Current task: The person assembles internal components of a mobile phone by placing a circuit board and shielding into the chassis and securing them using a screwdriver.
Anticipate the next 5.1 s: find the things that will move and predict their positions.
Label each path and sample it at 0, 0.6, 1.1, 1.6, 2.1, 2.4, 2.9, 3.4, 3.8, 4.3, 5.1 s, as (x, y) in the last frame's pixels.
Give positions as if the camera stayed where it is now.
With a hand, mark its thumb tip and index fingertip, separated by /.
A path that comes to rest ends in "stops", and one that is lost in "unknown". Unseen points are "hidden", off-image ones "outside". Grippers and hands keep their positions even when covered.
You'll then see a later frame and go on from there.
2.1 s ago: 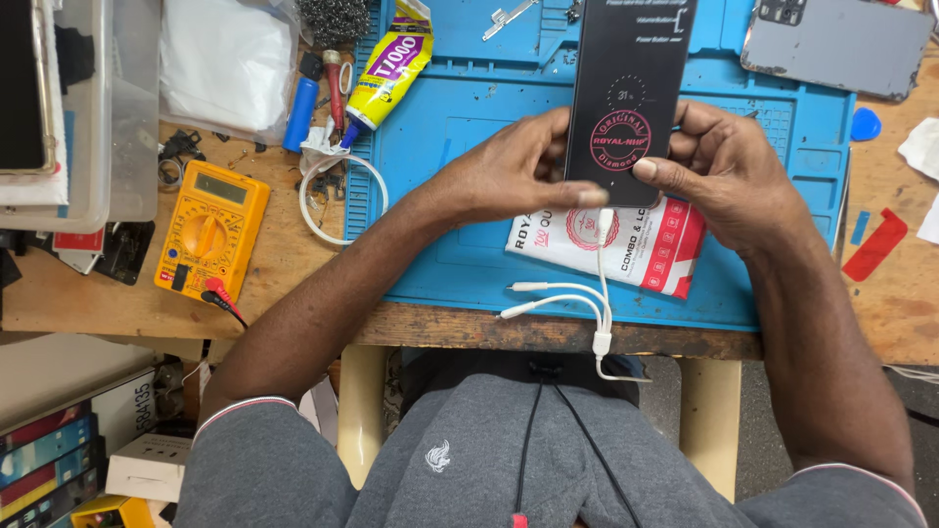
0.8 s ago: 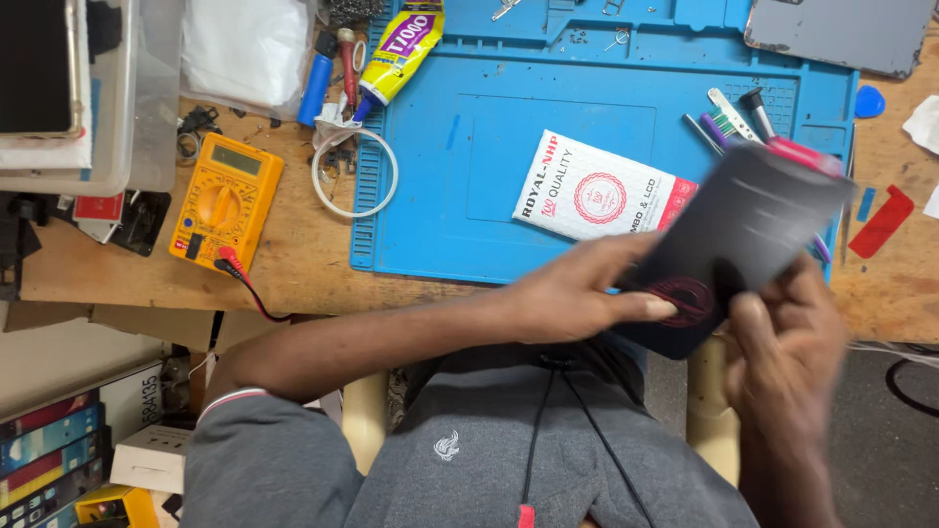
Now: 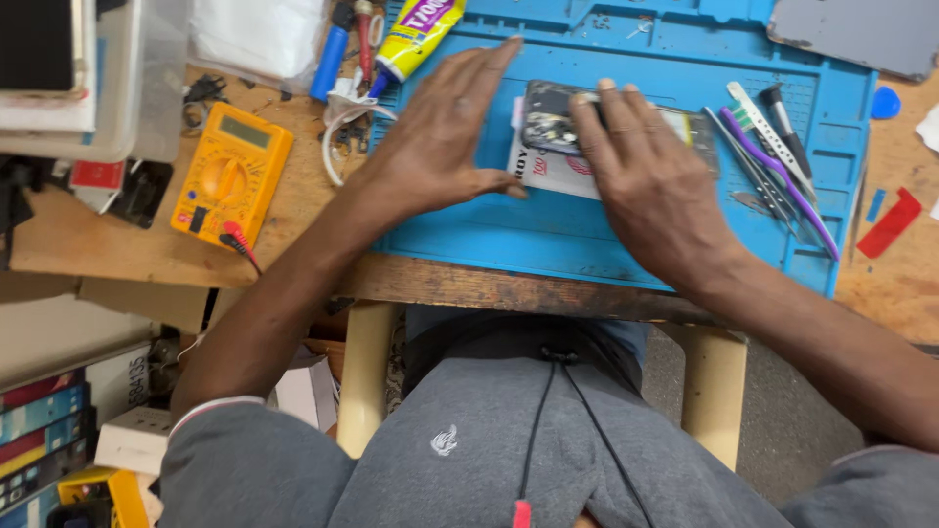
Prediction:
smartphone with open back: (616, 131) (606, 138) (597, 142) (597, 142) (597, 142) (597, 142) (587, 134) stops
black and silver precision screwdriver: (786, 132) (792, 116) outside outside outside (638, 18) (622, 21) (624, 23) (545, 37) (551, 32) (561, 28)
left hand: (522, 201)/(515, 42) (540, 180)/(559, 91) (692, 397)/(741, 397) (695, 414)/(727, 408) (662, 285)/(657, 272) (529, 159)/(535, 68) (529, 183)/(547, 94) (527, 184)/(550, 93) (524, 194)/(543, 96) stops
right hand: (611, 155)/(585, 97) (794, 122)/(814, 117) outside (652, 1)/outside (687, 39)/outside (634, 55)/outside (619, 52)/outside (625, 58)/outside (573, 77)/outside (585, 48)/outside (575, 56)/outside

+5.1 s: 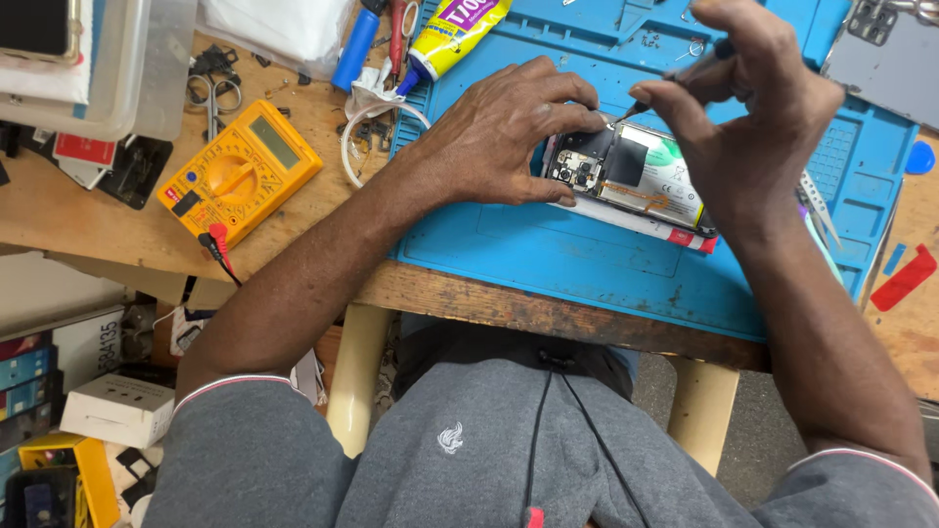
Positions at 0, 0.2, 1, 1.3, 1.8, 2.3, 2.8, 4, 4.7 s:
black and silver precision screwdriver: (681, 76) (673, 81) outside outside (762, 4) (701, 101) (693, 93) (657, 146) (663, 126)
left hand: (562, 210)/(594, 128) (562, 210)/(594, 127) (555, 216)/(597, 122) (558, 220)/(602, 109) (555, 219)/(600, 109) (544, 210)/(593, 96) (546, 211)/(593, 97) (545, 209)/(598, 110) (552, 201)/(594, 153)
right hand: (645, 90)/(700, 12) (638, 95)/(687, 24) outside outside (736, 27)/outside (665, 105)/(766, 32) (658, 105)/(754, 30) (622, 165)/(677, 100) (626, 136)/(667, 80)

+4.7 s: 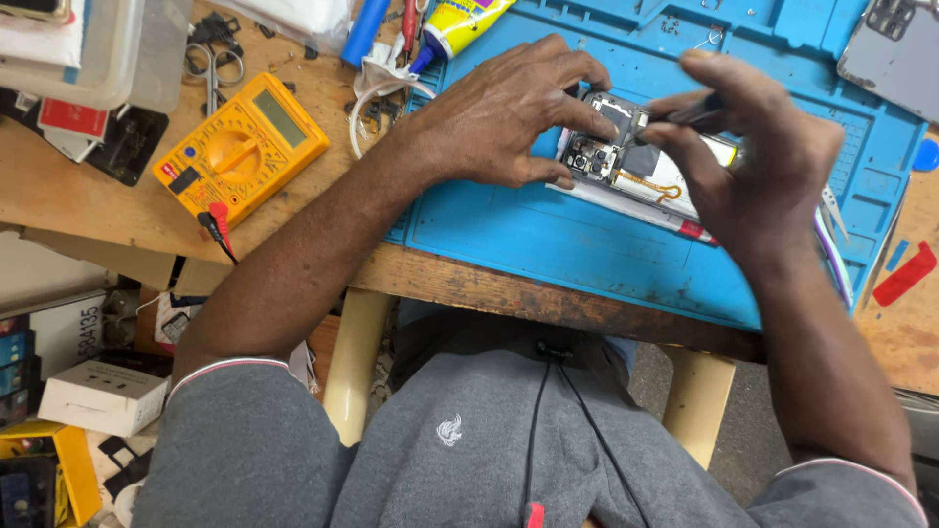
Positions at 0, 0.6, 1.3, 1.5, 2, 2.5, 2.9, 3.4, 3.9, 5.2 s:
black and silver precision screwdriver: (684, 114) (670, 118) outside outside (742, 117) (724, 131) (724, 134) (666, 186) (670, 171) (676, 166)
left hand: (561, 193)/(606, 143) (560, 191)/(606, 140) (559, 200)/(607, 136) (560, 202)/(608, 137) (568, 191)/(609, 134) (571, 189)/(614, 135) (571, 190)/(617, 135) (569, 199)/(630, 111) (563, 202)/(623, 101) (558, 201)/(614, 96)
right hand: (643, 126)/(692, 66) (645, 137)/(690, 71) (784, 3)/outside (777, 2)/outside (735, 115)/(815, 52) (708, 134)/(788, 73) (705, 143)/(789, 82) (654, 199)/(682, 156) (639, 190)/(690, 147) (633, 184)/(685, 127)

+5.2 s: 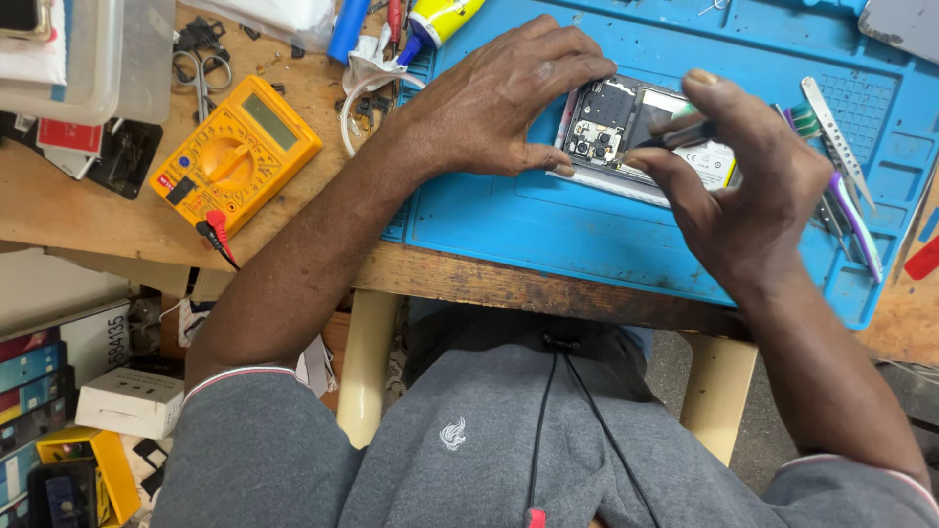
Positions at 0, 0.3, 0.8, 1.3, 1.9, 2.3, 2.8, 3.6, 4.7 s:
smartphone with open back: (650, 139) (652, 138) (676, 140) (674, 137) (673, 141) (664, 139) (664, 139) (664, 139) (645, 131)
black and silver precision screwdriver: (679, 138) (670, 148) outside outside outside outside outside outside outside
left hand: (560, 184)/(613, 67) (559, 181)/(613, 71) (559, 177)/(618, 61) (557, 178)/(618, 57) (557, 187)/(608, 55) (591, 106)/(602, 42) (669, 14)/(651, 5) (570, 76)/(592, 10) (550, 174)/(583, 24)
right hand: (634, 160)/(686, 94) (632, 167)/(682, 109) outside outside outside outside outside outside outside

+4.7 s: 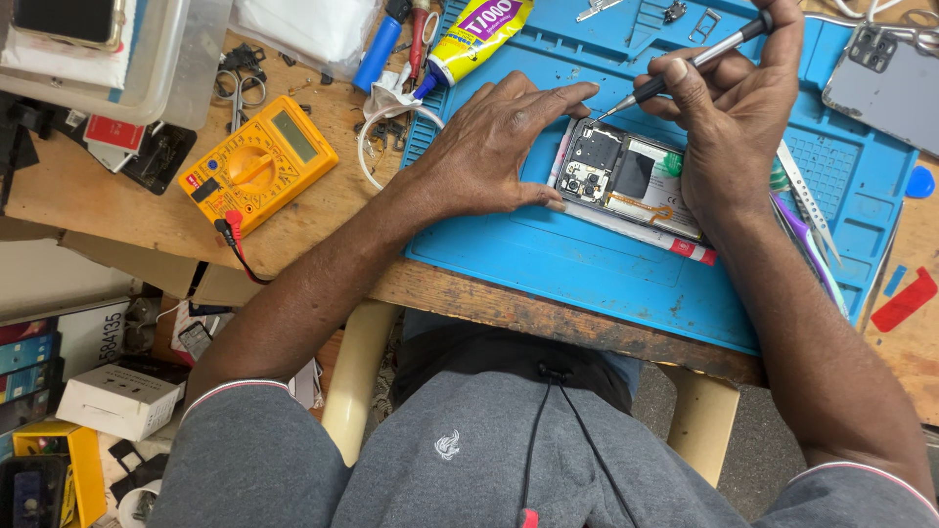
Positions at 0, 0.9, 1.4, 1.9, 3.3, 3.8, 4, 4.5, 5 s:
black and silver precision screwdriver: (690, 66) (693, 64) (692, 73) (646, 81) (646, 76) (740, 7) outside (750, 3) (732, 85)
right hand: (670, 70)/outside (671, 67)/outside (657, 86)/(749, 6) (615, 106)/(645, 38) (608, 94)/(645, 23) (782, 8)/outside (765, 3)/outside (738, 23)/outside (717, 101)/(802, 34)

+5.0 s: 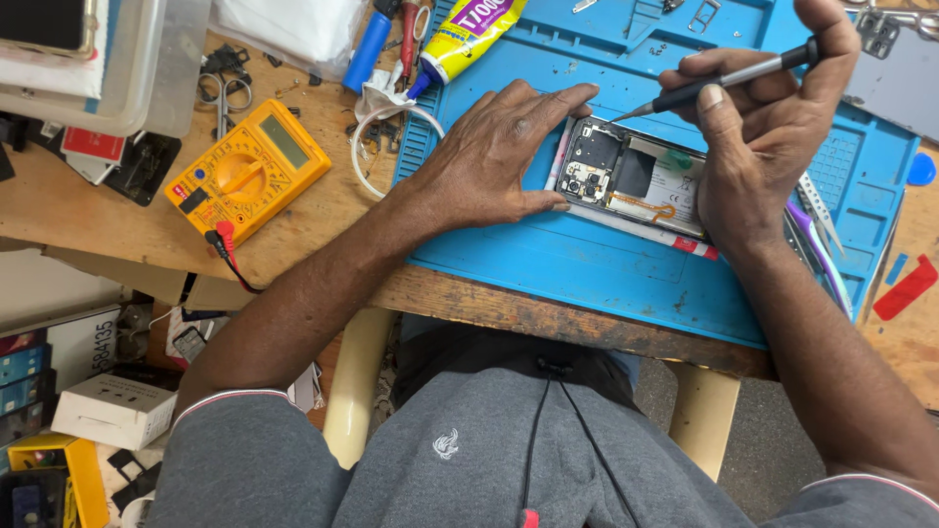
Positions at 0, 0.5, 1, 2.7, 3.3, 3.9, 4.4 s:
black and silver precision screwdriver: (722, 82) (718, 82) (720, 87) hidden (718, 86) (677, 91) (656, 84)
left hand: (558, 213)/(589, 83) (558, 213)/(588, 84) (559, 215)/(587, 85) (559, 215)/(587, 83) (558, 215)/(586, 84) (559, 215)/(586, 85) (555, 214)/(580, 149)

